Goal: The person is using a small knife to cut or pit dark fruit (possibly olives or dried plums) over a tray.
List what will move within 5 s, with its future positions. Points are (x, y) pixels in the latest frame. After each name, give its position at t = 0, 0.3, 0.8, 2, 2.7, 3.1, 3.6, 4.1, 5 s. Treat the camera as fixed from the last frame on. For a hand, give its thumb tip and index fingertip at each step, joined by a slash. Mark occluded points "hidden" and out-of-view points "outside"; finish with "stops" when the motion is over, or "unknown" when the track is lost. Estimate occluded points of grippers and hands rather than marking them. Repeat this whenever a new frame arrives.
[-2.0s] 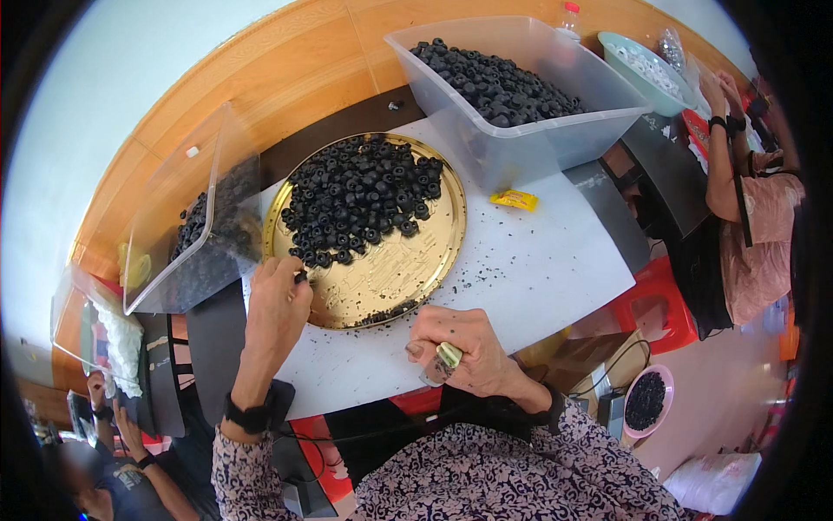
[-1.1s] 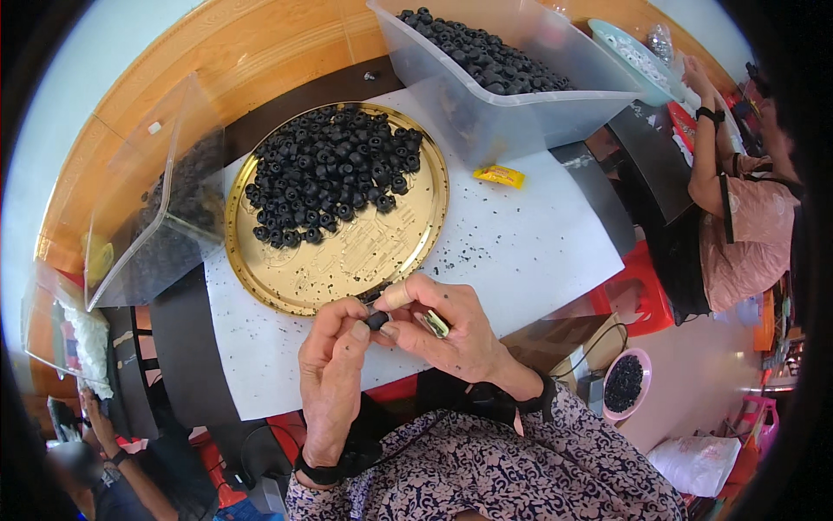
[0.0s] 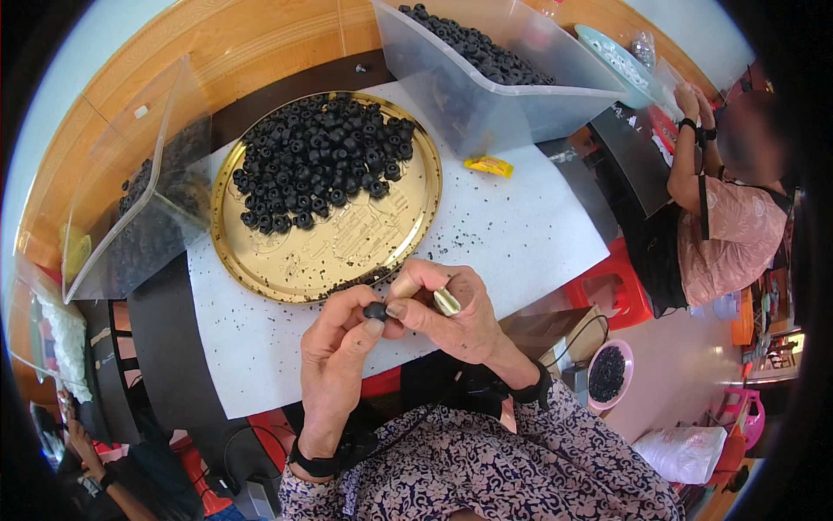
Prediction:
small knife with pale green handle: (445, 301) (399, 328) (365, 345) (405, 317) (396, 333) (395, 330) (398, 328) (397, 331) (433, 290)
small black round piece: (375, 311) (360, 320) (335, 340) (351, 353) (362, 335) hidden hidden hidden (391, 338)
left hand: (375, 321)/(378, 298) (355, 337)/(362, 313) (332, 355)/(341, 330) (348, 364)/(359, 343) (362, 349)/(368, 324) (377, 352)/(371, 320) (364, 343)/(368, 318) (365, 344)/(368, 312) (382, 347)/(389, 327)
right hand: (395, 309)/(399, 307) (386, 327)/(388, 307) (372, 335)/(374, 314) (385, 316)/(387, 311) (382, 350)/(391, 324) (384, 347)/(394, 324) (385, 348)/(395, 325) (386, 349)/(397, 323) (395, 302)/(400, 310)

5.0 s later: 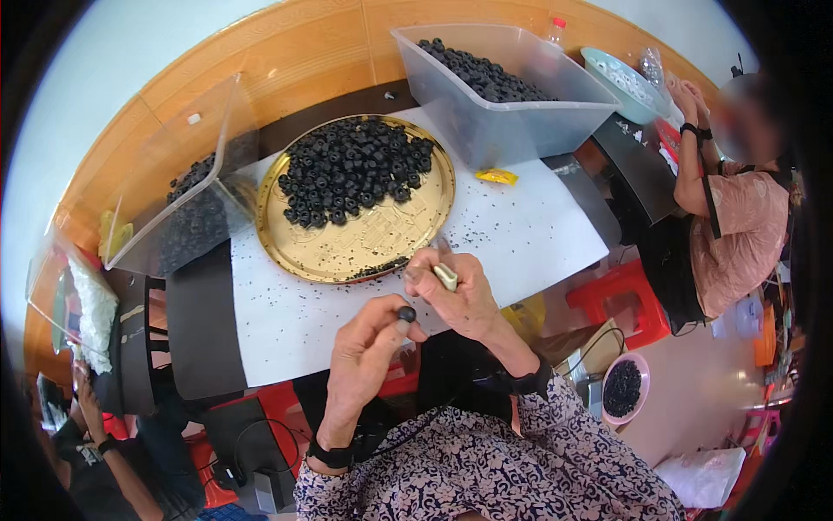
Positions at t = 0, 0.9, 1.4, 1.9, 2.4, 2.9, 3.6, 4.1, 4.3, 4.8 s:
small knife with pale green handle: (444, 271) (449, 281) (445, 296) (450, 304) (448, 288) (430, 291) (437, 288) (382, 324) (380, 326) (375, 294)
small black round piece: hidden hidden hidden hidden (351, 262) (387, 301) (389, 305) (359, 310) (359, 313) (386, 360)
left hand: (398, 321)/(405, 305) (294, 195)/(291, 170) (309, 197)/(303, 185) (316, 249)/(317, 235) (349, 281)/(347, 255) (391, 318)/(379, 291) (391, 317)/(392, 296) (356, 322)/(359, 301) (357, 326)/(359, 304) (387, 366)/(394, 353)
right hand: (410, 278)/(416, 289) (416, 279)/(421, 291) (411, 296)/(422, 303) (415, 312)/(416, 299) (411, 306)/(413, 293) (397, 302)/(404, 295) (401, 289)/(408, 293) (392, 311)/(392, 300) (386, 313)/(391, 300) (387, 290)/(392, 278)

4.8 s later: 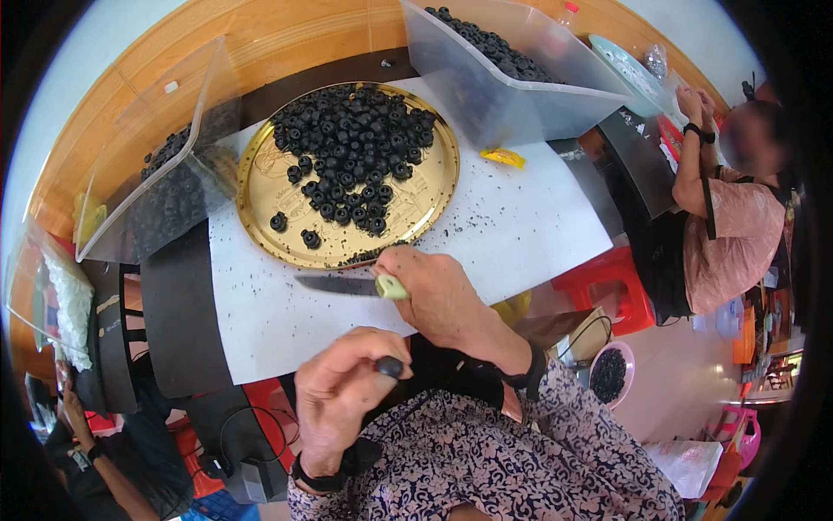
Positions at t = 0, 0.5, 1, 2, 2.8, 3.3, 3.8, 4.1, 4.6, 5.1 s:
small knife with pale green handle: (370, 287) (436, 282) (414, 302) (421, 283) (422, 294) (435, 283) (447, 278) (456, 263) (455, 270) (400, 307)
small black round piece: (389, 367) (372, 317) (380, 314) (381, 306) hidden hidden hidden hidden hidden hidden
small black round piece: (311, 238) (311, 238) (311, 238) (311, 238) (311, 238) (368, 280) (397, 290) (399, 295) (397, 295) (383, 303)
left hand: (390, 374)/(398, 360) (368, 329)/(379, 311) (379, 323)/(382, 301) (376, 318)/(384, 300) (283, 228)/(290, 201) (358, 300)/(365, 269) (401, 309)/(388, 284) (401, 309)/(395, 287) (401, 309)/(395, 289) (370, 318)/(369, 298)
right hand: (383, 282)/(389, 270) (405, 285)/(406, 291) (394, 319)/(410, 302) (394, 293)/(407, 285) (400, 309)/(410, 290) (402, 290)/(406, 282) (403, 294)/(402, 282) (407, 292)/(408, 287) (407, 295)/(409, 291) (397, 295)/(387, 280)

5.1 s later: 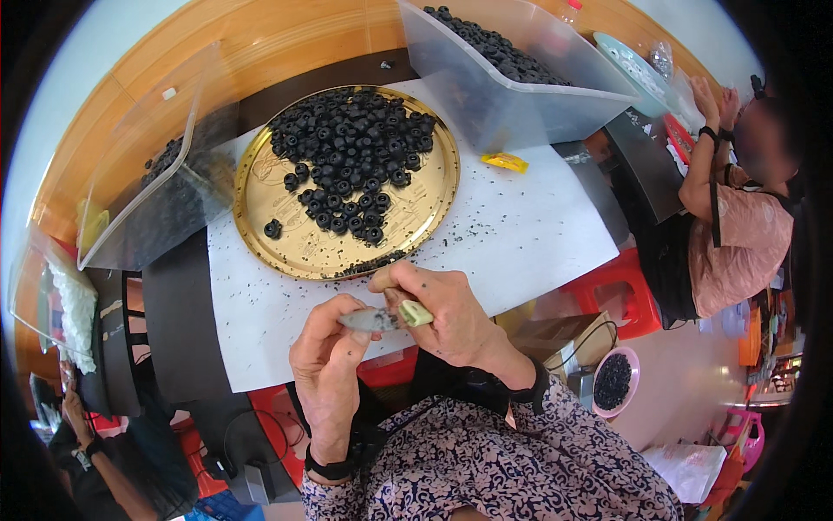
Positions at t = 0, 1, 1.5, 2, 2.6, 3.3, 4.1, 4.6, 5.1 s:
small knife with pale green handle: (396, 317) (372, 340) (444, 292) (424, 315) (378, 342) (433, 264) (459, 277) (454, 281) (440, 276)
small black round piece: (378, 314) (349, 331) (373, 338) (379, 324) (351, 337) (345, 348) hidden hidden hidden
small black round piece: (272, 229) (272, 229) (272, 229) (272, 229) (272, 229) (272, 229) (272, 229) (331, 269) (385, 302)
left hand: (364, 329)/(364, 309) (344, 343)/(354, 324) (368, 347)/(379, 328) (379, 334)/(384, 315) (341, 348)/(360, 327) (340, 354)/(353, 340) (251, 214)/(244, 188) (324, 275)/(327, 255) (387, 316)/(382, 289)
right hand: (392, 304)/(382, 290) (389, 335)/(372, 306) (405, 291)/(393, 290) (390, 336)/(405, 319) (383, 332)/(384, 316) (392, 287)/(393, 292) (413, 281)/(401, 300) (409, 290)/(400, 298) (395, 297)/(397, 289)

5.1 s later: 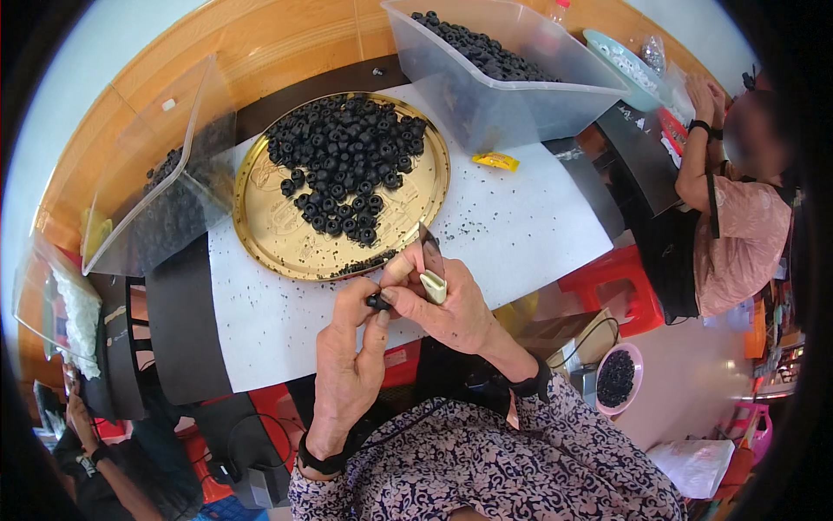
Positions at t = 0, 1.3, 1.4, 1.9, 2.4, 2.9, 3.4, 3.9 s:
small knife with pale green handle: (432, 274) (390, 292) (377, 299) (373, 322) (370, 324) (388, 288) (377, 324) (373, 319)
small black round piece: (379, 301) (354, 311) (345, 313) (348, 315) (351, 318) (350, 328) (352, 313) (352, 321)
left hand: (382, 314)/(376, 288) (351, 320)/(368, 302) (345, 319)/(360, 299) (349, 324)/(354, 306) (355, 326)/(360, 312) (353, 340)/(365, 319) (350, 324)/(360, 306) (358, 338)/(366, 316)
right hand: (388, 295)/(391, 288) (378, 308)/(380, 296) (379, 309)/(379, 294) (373, 307)/(384, 301) (369, 319)/(382, 303) (380, 291)/(388, 282) (381, 310)/(387, 300) (372, 301)/(384, 294)

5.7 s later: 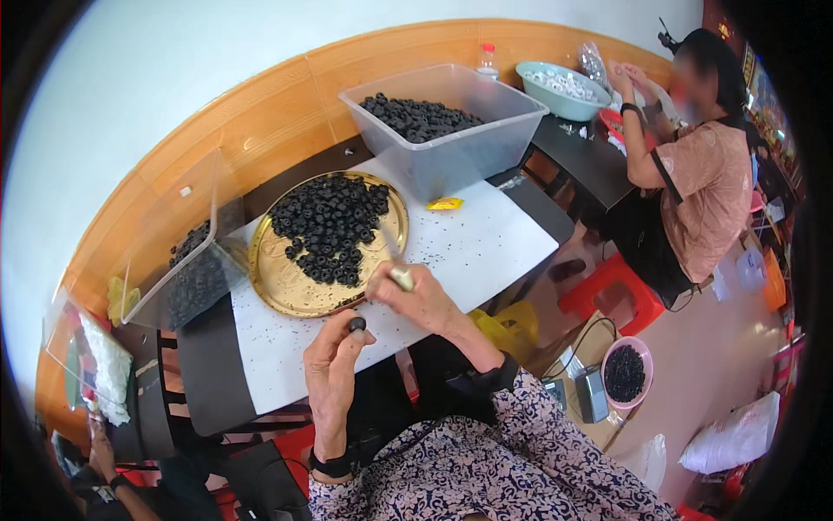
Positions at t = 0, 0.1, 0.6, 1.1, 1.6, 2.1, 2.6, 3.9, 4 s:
small knife with pale green handle: (397, 267) (401, 258) (405, 259) (410, 265) (396, 275) (394, 282) (399, 279) (414, 282) (416, 280)
small black round piece: (357, 324) (313, 328) hidden hidden hidden hidden hidden hidden hidden
small black round piece: hidden hidden hidden hidden (291, 262) (366, 304) stops
left hand: (353, 332)/(357, 315) (312, 338)/(315, 320) (166, 241)/(160, 232) (285, 247)/(284, 240) (287, 273)/(293, 260) (358, 308)/(354, 287) (370, 316)/(362, 295) stops
right hand: (368, 295)/(372, 303) (374, 274)/(373, 292) (375, 271)/(377, 288) (380, 275)/(380, 289) (374, 287)/(368, 294) (369, 298)/(364, 302) stops

